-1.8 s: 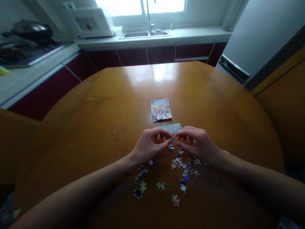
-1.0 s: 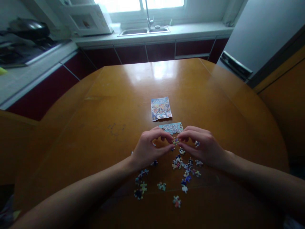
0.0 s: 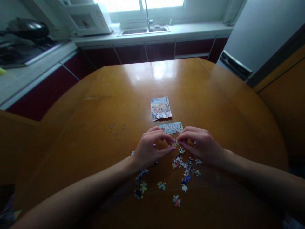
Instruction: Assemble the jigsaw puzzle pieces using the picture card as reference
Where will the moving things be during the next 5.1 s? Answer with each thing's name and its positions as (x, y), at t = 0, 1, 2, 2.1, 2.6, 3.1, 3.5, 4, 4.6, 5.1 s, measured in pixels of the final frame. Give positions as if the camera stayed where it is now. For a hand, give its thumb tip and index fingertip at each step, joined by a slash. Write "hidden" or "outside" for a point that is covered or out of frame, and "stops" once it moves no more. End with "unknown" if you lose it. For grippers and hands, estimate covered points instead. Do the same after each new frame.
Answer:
multicolored jigsaw piece: (175, 142) (171, 141) (175, 143) (177, 143) (182, 145) (182, 145) (182, 133) (181, 132) stops
left hand: (176, 148)/(174, 143) (177, 149)/(168, 142) (174, 146)/(176, 143) (175, 147)/(178, 142) (173, 142)/(173, 140) (182, 145)/(183, 146) (181, 134)/(181, 136) (182, 136)/(179, 131) (177, 135)/(177, 135) (177, 135)/(177, 136)
right hand: (180, 143)/(179, 144) (189, 124)/(187, 126) (180, 144)/(179, 142) (180, 145)/(178, 138) (192, 118)/(191, 117) (190, 125)/(188, 127) (185, 133)/(184, 134) (182, 132)/(181, 131) (187, 125)/(184, 126) (185, 131)/(181, 133)

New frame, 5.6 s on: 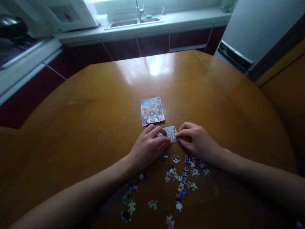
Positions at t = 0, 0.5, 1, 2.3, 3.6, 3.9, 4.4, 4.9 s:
right hand: (178, 139)/(176, 141) (178, 139)/(176, 142) (179, 139)/(176, 141) (179, 138)/(178, 141) (177, 142)/(175, 141) (174, 145)/(173, 142) stops

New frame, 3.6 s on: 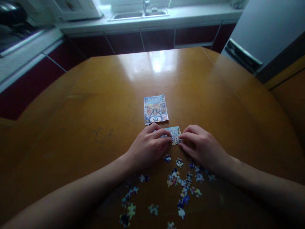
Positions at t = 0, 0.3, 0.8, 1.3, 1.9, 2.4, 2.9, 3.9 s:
left hand: (170, 142)/(174, 143) (169, 142)/(174, 143) (170, 142)/(174, 143) (170, 142)/(173, 143) (169, 141)/(172, 143) (168, 139)/(172, 139) (168, 139)/(172, 140) (173, 147)/(174, 147)
right hand: (181, 143)/(179, 143) (177, 146)/(177, 144) (176, 145)/(178, 145) (177, 146)/(179, 148) (174, 146)/(177, 145) (175, 145)/(176, 143) (176, 144)/(176, 143) (175, 146)/(180, 149)

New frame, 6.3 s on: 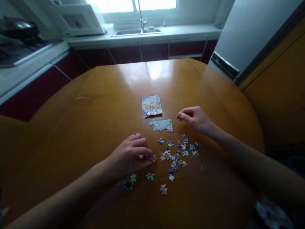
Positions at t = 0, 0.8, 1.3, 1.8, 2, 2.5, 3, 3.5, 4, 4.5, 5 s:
multicolored jigsaw piece: (153, 158) (150, 164) stops
yellow-green jigsaw piece: (195, 153) (195, 153) (194, 158) (169, 132) (166, 133) (167, 133) (165, 130) stops
left hand: (152, 160)/(152, 157) (145, 151)/(150, 152) (149, 153)/(154, 154) (166, 132)/(166, 134) (163, 130)/(163, 134) (166, 136)/(165, 130) (164, 131)/(164, 130) (164, 132)/(166, 131) (163, 133)/(165, 134) stops
right hand: (178, 114)/(177, 120) (197, 148)/(196, 150) (198, 158)/(199, 162) (168, 133)/(171, 137) (165, 134)/(167, 139) (167, 135)/(167, 139) (176, 122)/(175, 124) (170, 131)/(168, 133) (171, 131)/(167, 132) (171, 132)/(167, 131) (174, 125)/(167, 125)

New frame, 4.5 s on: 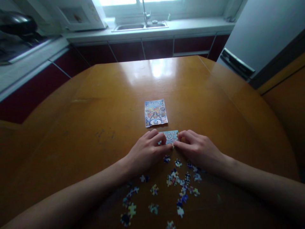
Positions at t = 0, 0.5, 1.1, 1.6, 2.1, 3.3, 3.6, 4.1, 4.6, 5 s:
left hand: (168, 149)/(171, 149) (168, 149)/(171, 148) (169, 148)/(171, 148) (163, 144)/(169, 143) (164, 148)/(169, 148) (160, 145)/(167, 145) (160, 144)/(165, 145) (163, 143)/(166, 140) (166, 149)/(169, 143) (165, 149)/(169, 145)
right hand: (180, 147)/(174, 146) (184, 141)/(176, 140) (180, 150)/(175, 151) (187, 138)/(180, 140) (188, 137)/(182, 139) (188, 138)/(183, 141) (189, 137)/(183, 140) (190, 136)/(184, 137) (189, 136)/(183, 138) (188, 138)/(183, 140)

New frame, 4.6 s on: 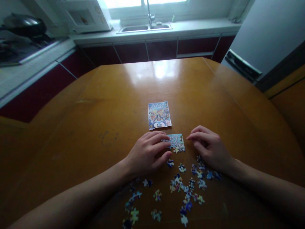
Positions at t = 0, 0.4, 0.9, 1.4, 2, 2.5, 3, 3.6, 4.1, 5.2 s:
left hand: (170, 153)/(173, 147) (169, 153)/(173, 149) (170, 158)/(177, 153) (168, 156)/(176, 152) (168, 159)/(177, 153) (168, 158)/(178, 152) (162, 141)/(164, 138) (159, 135)/(161, 136) (140, 135)/(141, 141) (131, 167)/(132, 168)
right hand: (194, 140)/(188, 142) (193, 142)/(187, 144) (189, 150)/(184, 149) (187, 150)/(184, 151) (192, 143)/(188, 142) (194, 141)/(188, 139) (193, 146)/(190, 150) (197, 137)/(192, 139) (206, 125)/(201, 126) (203, 127)/(199, 127)

